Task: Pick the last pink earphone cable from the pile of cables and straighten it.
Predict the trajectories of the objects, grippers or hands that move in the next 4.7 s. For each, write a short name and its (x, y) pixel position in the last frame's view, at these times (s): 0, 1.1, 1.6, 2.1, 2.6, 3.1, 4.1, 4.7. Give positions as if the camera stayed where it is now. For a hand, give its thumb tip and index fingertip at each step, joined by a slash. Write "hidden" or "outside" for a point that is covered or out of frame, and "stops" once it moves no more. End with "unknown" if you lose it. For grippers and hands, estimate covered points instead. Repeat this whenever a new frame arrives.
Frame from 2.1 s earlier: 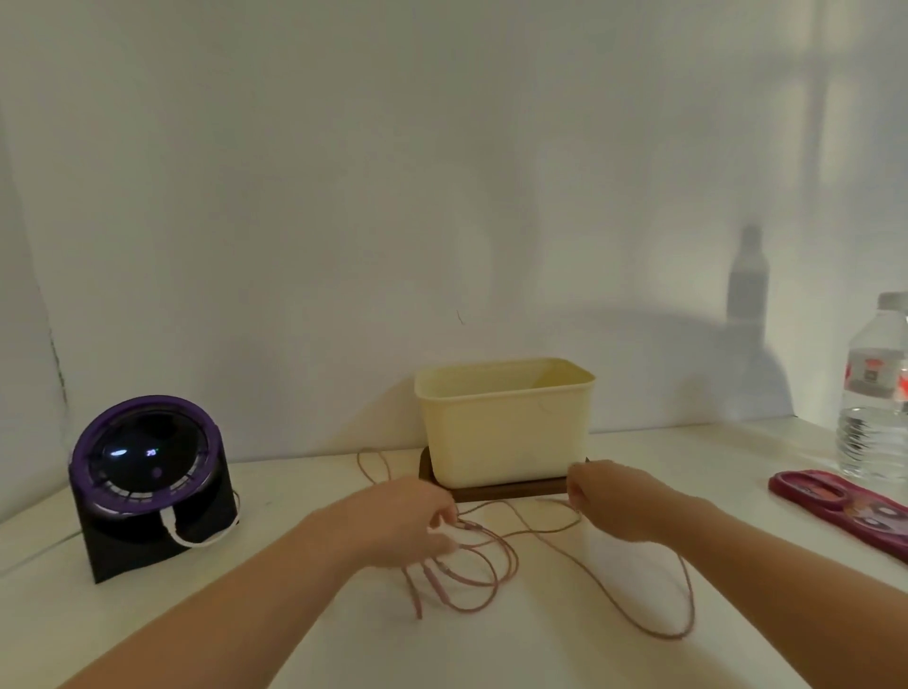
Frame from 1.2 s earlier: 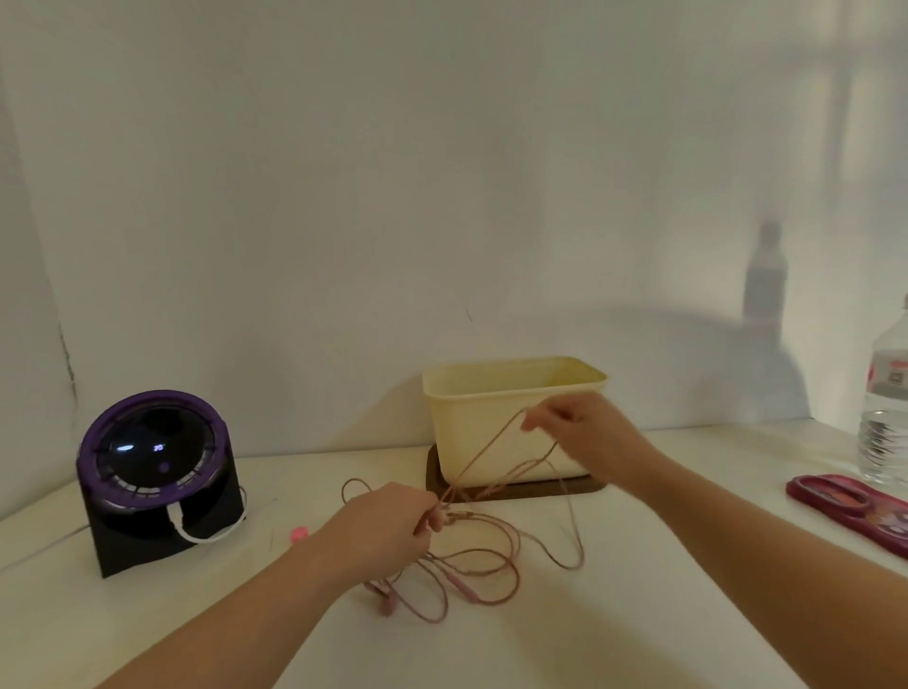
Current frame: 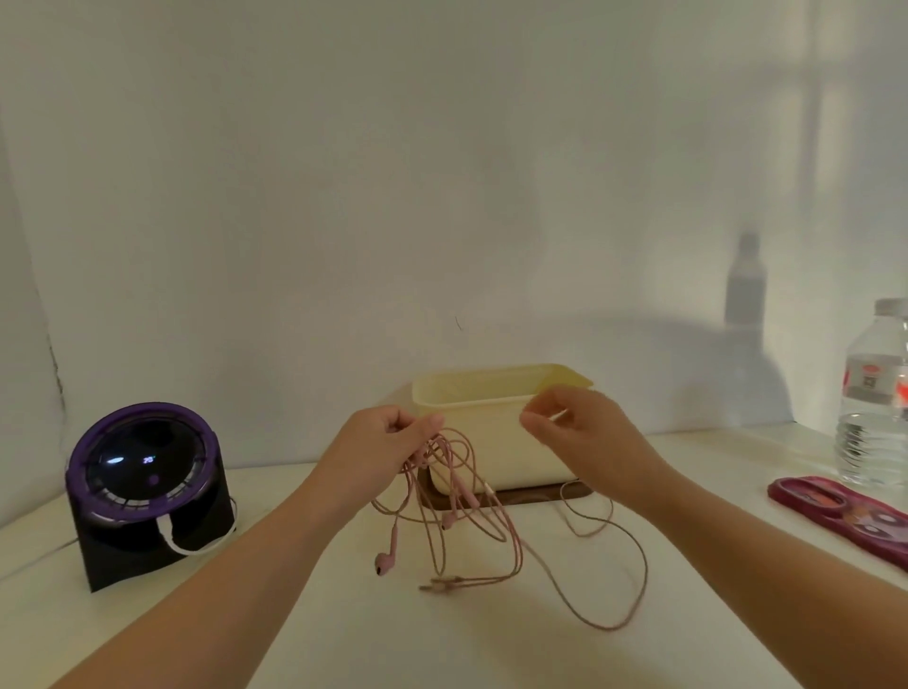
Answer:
pink earphone cable: (457, 490) (439, 469) (439, 458) (387, 413) (393, 377) (357, 445) (351, 502) (401, 421)
left hand: (439, 409)/(429, 440) (350, 442)/(366, 450) (326, 390)/(341, 367) (356, 362)/(380, 321) (316, 326)/(322, 291) (336, 401)/(358, 398) (362, 433)/(376, 436) (357, 455)/(355, 468)
right hand: (522, 410)/(520, 413) (635, 371)/(640, 366) (627, 390)/(620, 400) (621, 491)/(625, 482) (505, 486)/(512, 519) (540, 332)/(531, 376) (364, 484)/(355, 468) (455, 384)/(425, 409)

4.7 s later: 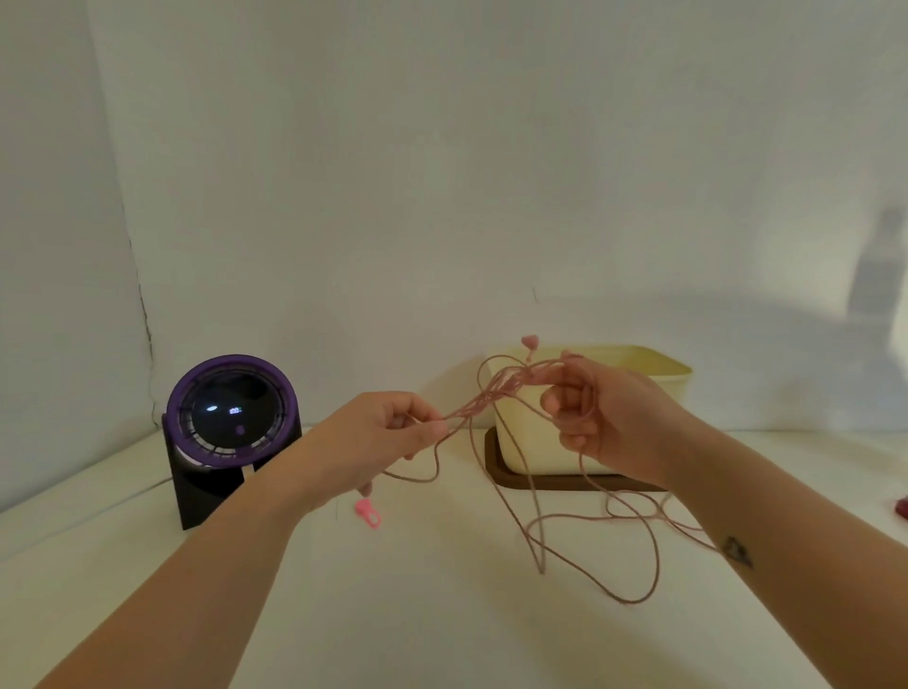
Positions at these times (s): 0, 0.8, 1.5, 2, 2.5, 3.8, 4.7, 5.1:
pink earphone cable: (497, 393) (508, 353) (474, 417) (448, 438) (444, 450) (430, 434) (439, 484) (442, 410)
left hand: (451, 425)/(447, 438) (318, 359)/(353, 361) (385, 421)/(423, 400) (439, 435)/(464, 415) (455, 427)/(452, 410) (416, 404)/(413, 422) (468, 379)/(465, 433) (421, 407)/(406, 429)
right hand: (554, 358)/(523, 382) (617, 306)/(597, 329) (565, 275)/(531, 308) (572, 302)/(539, 329) (507, 409)/(519, 394) (500, 421)/(470, 369) (454, 456)/(455, 460) (490, 411)/(500, 426)

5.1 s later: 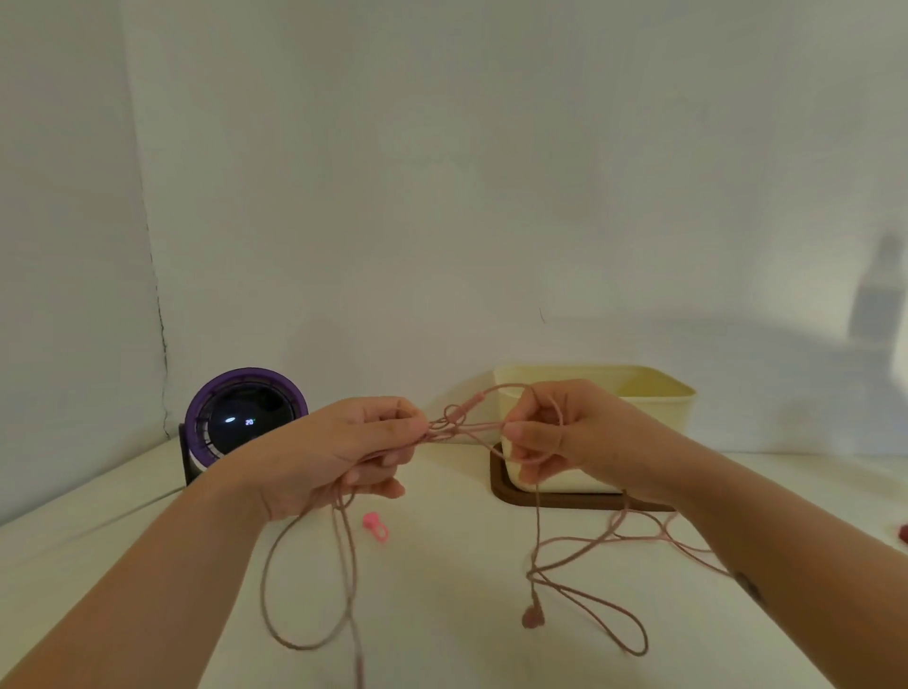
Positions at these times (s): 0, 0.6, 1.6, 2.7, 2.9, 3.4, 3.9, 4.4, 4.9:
pink earphone cable: (454, 426) (444, 467) (468, 473) (472, 418) (478, 414) (469, 427) (457, 436) (478, 424) (424, 430)
left hand: (435, 423)/(420, 444) (412, 375)/(423, 403) (458, 443)/(468, 450) (459, 395)/(446, 416) (407, 380)/(417, 400) (394, 370)/(399, 405) (378, 332)/(387, 368) (348, 310)/(353, 357) (266, 313)/(273, 350)
right hand: (500, 428)/(509, 443) (531, 414)/(536, 417) (508, 340)/(486, 351) (547, 381)/(534, 383) (586, 380)/(584, 379) (561, 387)/(553, 393) (518, 428)/(509, 466) (595, 344)/(563, 379) (558, 448)/(582, 462)

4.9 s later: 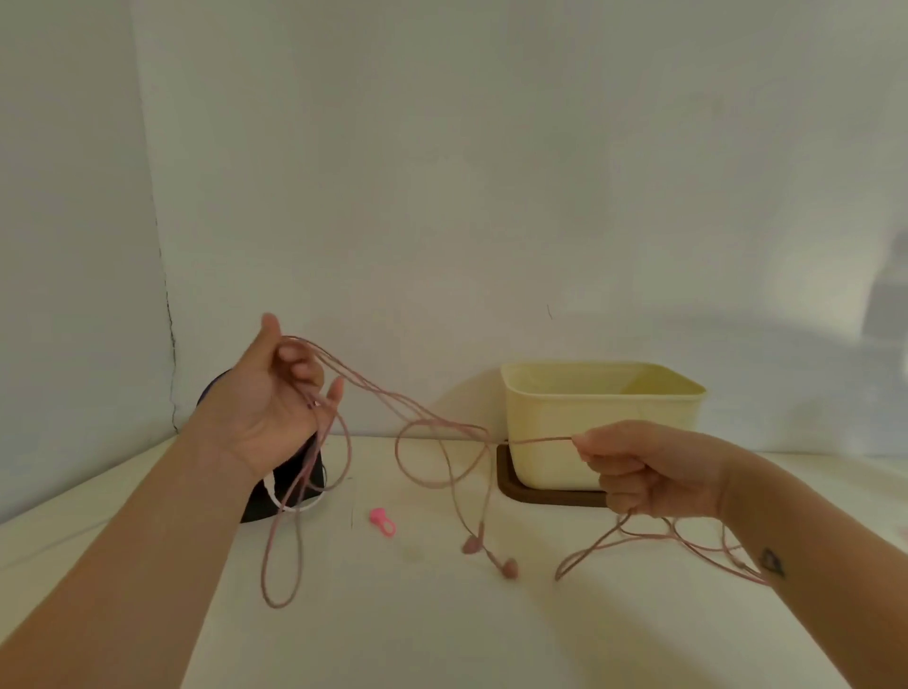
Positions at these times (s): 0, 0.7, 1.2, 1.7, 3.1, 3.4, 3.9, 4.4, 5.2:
pink earphone cable: (433, 426) (446, 371) (458, 479) (451, 464) (432, 471) (447, 471) (443, 484) (436, 507) (440, 514)
left hand: (275, 308)/(282, 345) (313, 305)/(350, 319) (381, 310)/(404, 344) (362, 296)/(383, 333) (424, 408)/(440, 400) (429, 426)/(446, 423) (426, 450)/(431, 483) (404, 385)/(447, 363) (439, 444)/(473, 455)
right hand: (568, 445)/(592, 459) (591, 411)/(578, 438) (577, 443)/(557, 413) (483, 445)/(476, 443) (518, 416)/(513, 402) (548, 396)/(534, 386) (573, 412)/(575, 422) (585, 419)/(573, 423) (553, 350)/(526, 376)

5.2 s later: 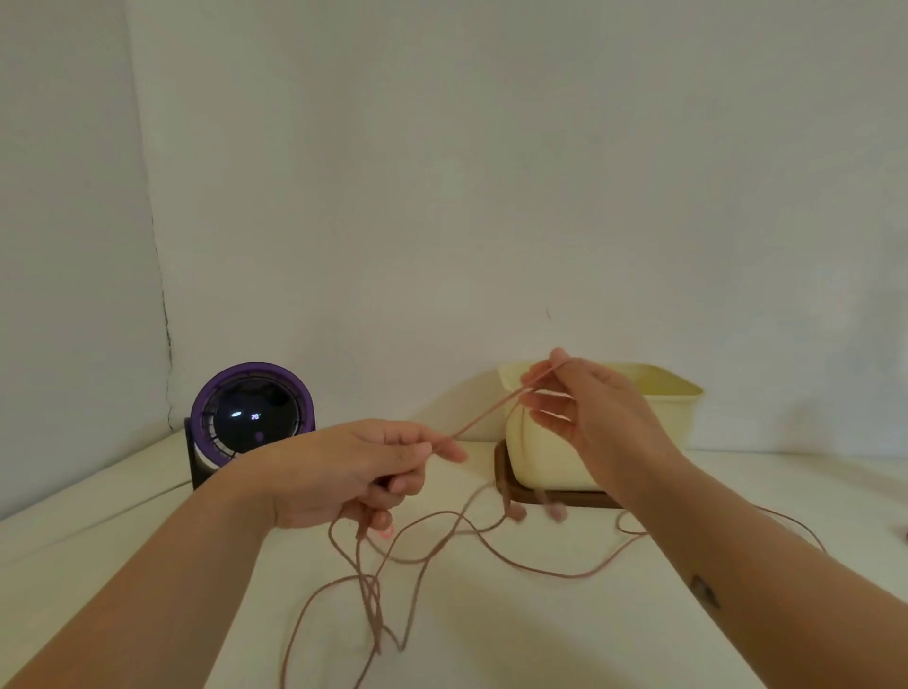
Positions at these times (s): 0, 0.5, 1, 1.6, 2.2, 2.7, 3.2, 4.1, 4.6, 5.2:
pink earphone cable: (440, 514) (413, 518) (418, 528) (418, 525) (510, 529) (524, 530) (532, 462) (495, 514) (531, 458) (490, 527)
left hand: (439, 444)/(473, 456) (341, 407)/(369, 416) (355, 372)/(388, 377) (367, 314)/(400, 316) (471, 420)/(508, 418) (466, 463)/(487, 448) (357, 360)/(385, 373) (392, 348)/(418, 337) (343, 365)/(363, 350) (436, 438)/(447, 429)
right hand: (553, 351)/(526, 376) (670, 333)/(650, 365) (570, 403)/(567, 436) (414, 519)/(416, 506) (585, 321)/(589, 331) (612, 392)/(613, 415) (612, 420)/(620, 439) (540, 397)/(535, 394) (613, 390)/(600, 382) (568, 354)/(526, 348)

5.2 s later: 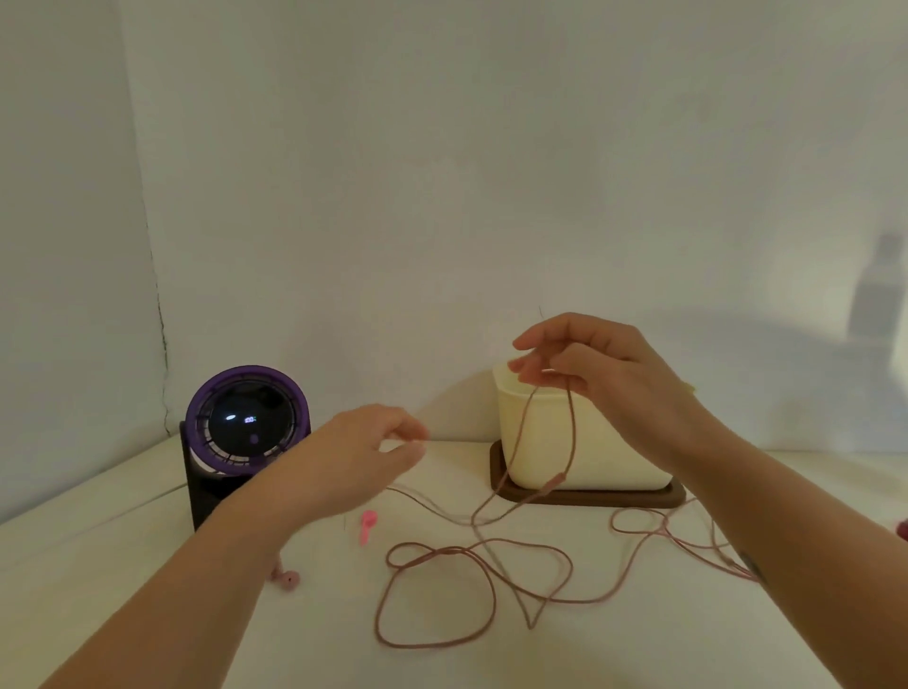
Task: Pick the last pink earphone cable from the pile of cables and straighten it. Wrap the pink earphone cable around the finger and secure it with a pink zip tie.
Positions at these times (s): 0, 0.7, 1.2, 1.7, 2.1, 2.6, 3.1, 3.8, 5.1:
pink earphone cable: (480, 526) (450, 433) (477, 514) (475, 530) (499, 540) (540, 472) (550, 467) (569, 482) (585, 447)
left hand: (427, 439)/(439, 430) (343, 313)/(368, 326) (333, 310)/(368, 300) (402, 349)/(433, 344) (463, 376)/(501, 379) (569, 362)/(598, 379) (592, 357)/(624, 362) (525, 345)/(551, 341) (587, 375)/(611, 385)
right hand: (556, 354)/(514, 349) (557, 401)/(549, 426) (601, 446)/(595, 471) (613, 501)/(608, 513) (509, 357)/(479, 382) (564, 311)/(552, 335) (590, 340)/(572, 358) (535, 391)/(536, 421) (584, 332)/(577, 361)

